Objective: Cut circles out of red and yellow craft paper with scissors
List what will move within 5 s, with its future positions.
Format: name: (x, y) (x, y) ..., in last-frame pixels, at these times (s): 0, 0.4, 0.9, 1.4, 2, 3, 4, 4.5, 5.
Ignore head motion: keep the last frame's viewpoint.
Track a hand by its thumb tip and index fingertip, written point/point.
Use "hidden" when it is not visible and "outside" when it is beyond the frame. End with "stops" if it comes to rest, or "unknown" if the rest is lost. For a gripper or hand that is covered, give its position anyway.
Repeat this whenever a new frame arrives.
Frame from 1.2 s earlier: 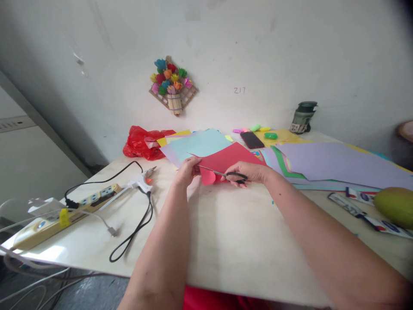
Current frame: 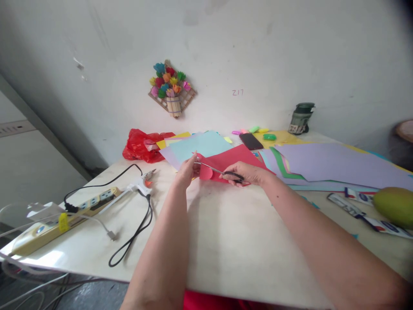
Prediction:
small red paper circle: (206, 173) (207, 166) (207, 164) (210, 165) (210, 165) (210, 166) (210, 169) stops
left hand: (199, 151)/(202, 162) (210, 166)/(206, 170) (210, 161)/(208, 165) (212, 164)/(210, 168) (211, 162)/(209, 167) (212, 163)/(209, 168) (213, 166)/(210, 169) stops
right hand: (223, 178)/(225, 181) (224, 174)/(227, 178) (219, 169)/(227, 176) (222, 172)/(229, 177) (222, 171)/(230, 176) (223, 170)/(229, 177) (226, 174)/(226, 177) stops

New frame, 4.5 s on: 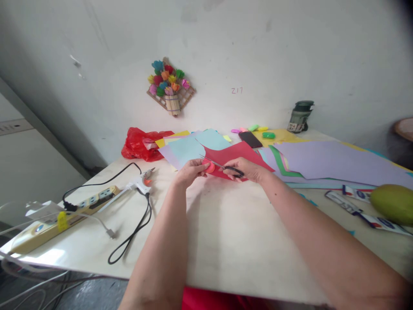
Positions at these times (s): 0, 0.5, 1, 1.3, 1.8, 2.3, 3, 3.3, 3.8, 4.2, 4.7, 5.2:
right hand: (223, 172)/(227, 176) (223, 173)/(227, 177) (223, 173)/(224, 177) (223, 172)/(223, 177) (221, 170)/(224, 175) (221, 167)/(227, 175) (221, 169)/(226, 174) (222, 168)/(229, 174) (219, 171)/(220, 171) stops

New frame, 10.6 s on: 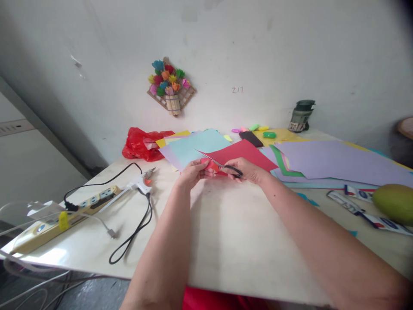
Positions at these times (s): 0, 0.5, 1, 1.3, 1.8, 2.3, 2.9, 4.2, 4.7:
black-handled scissors: (225, 167) (225, 167) (225, 167) (225, 167) (225, 168) (225, 168) (225, 168) (236, 159) (230, 160)
small red paper circle: (209, 165) (208, 164) (209, 164) (210, 165) (210, 166) (210, 165) (208, 166) (199, 166) (208, 163)
left hand: (210, 162)/(209, 165) (209, 160)/(207, 164) (211, 162)/(209, 165) (212, 163)/(211, 166) (211, 163)/(209, 166) (212, 164)/(209, 167) (210, 163)/(208, 167) (203, 156)/(200, 161) (213, 161)/(209, 163)
right hand: (219, 168)/(228, 175) (219, 170)/(226, 175) (219, 171)/(227, 174) (219, 168)/(226, 174) (220, 170)/(227, 175) (220, 171)/(226, 175) (220, 171)/(226, 176) (240, 157)/(230, 167) (221, 165)/(223, 156)

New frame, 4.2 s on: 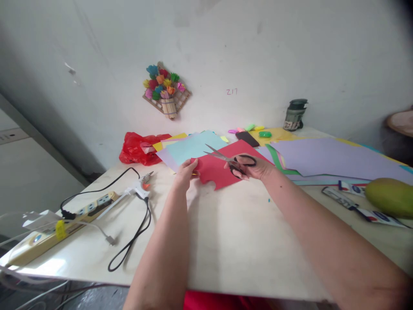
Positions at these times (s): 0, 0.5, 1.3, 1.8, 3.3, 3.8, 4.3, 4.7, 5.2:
black-handled scissors: (232, 160) (227, 161) (225, 158) (225, 163) (219, 168) stops
small red paper circle: (196, 169) (205, 165) (215, 162) (209, 167) stops
left hand: (200, 159)/(198, 163) (210, 163)/(206, 165) (218, 171)/(216, 169) (212, 161)/(207, 166) stops
right hand: (236, 158)/(227, 168) (218, 166)/(220, 158) (219, 163)/(221, 154) (216, 163)/(221, 164) (213, 169)/(220, 174) stops

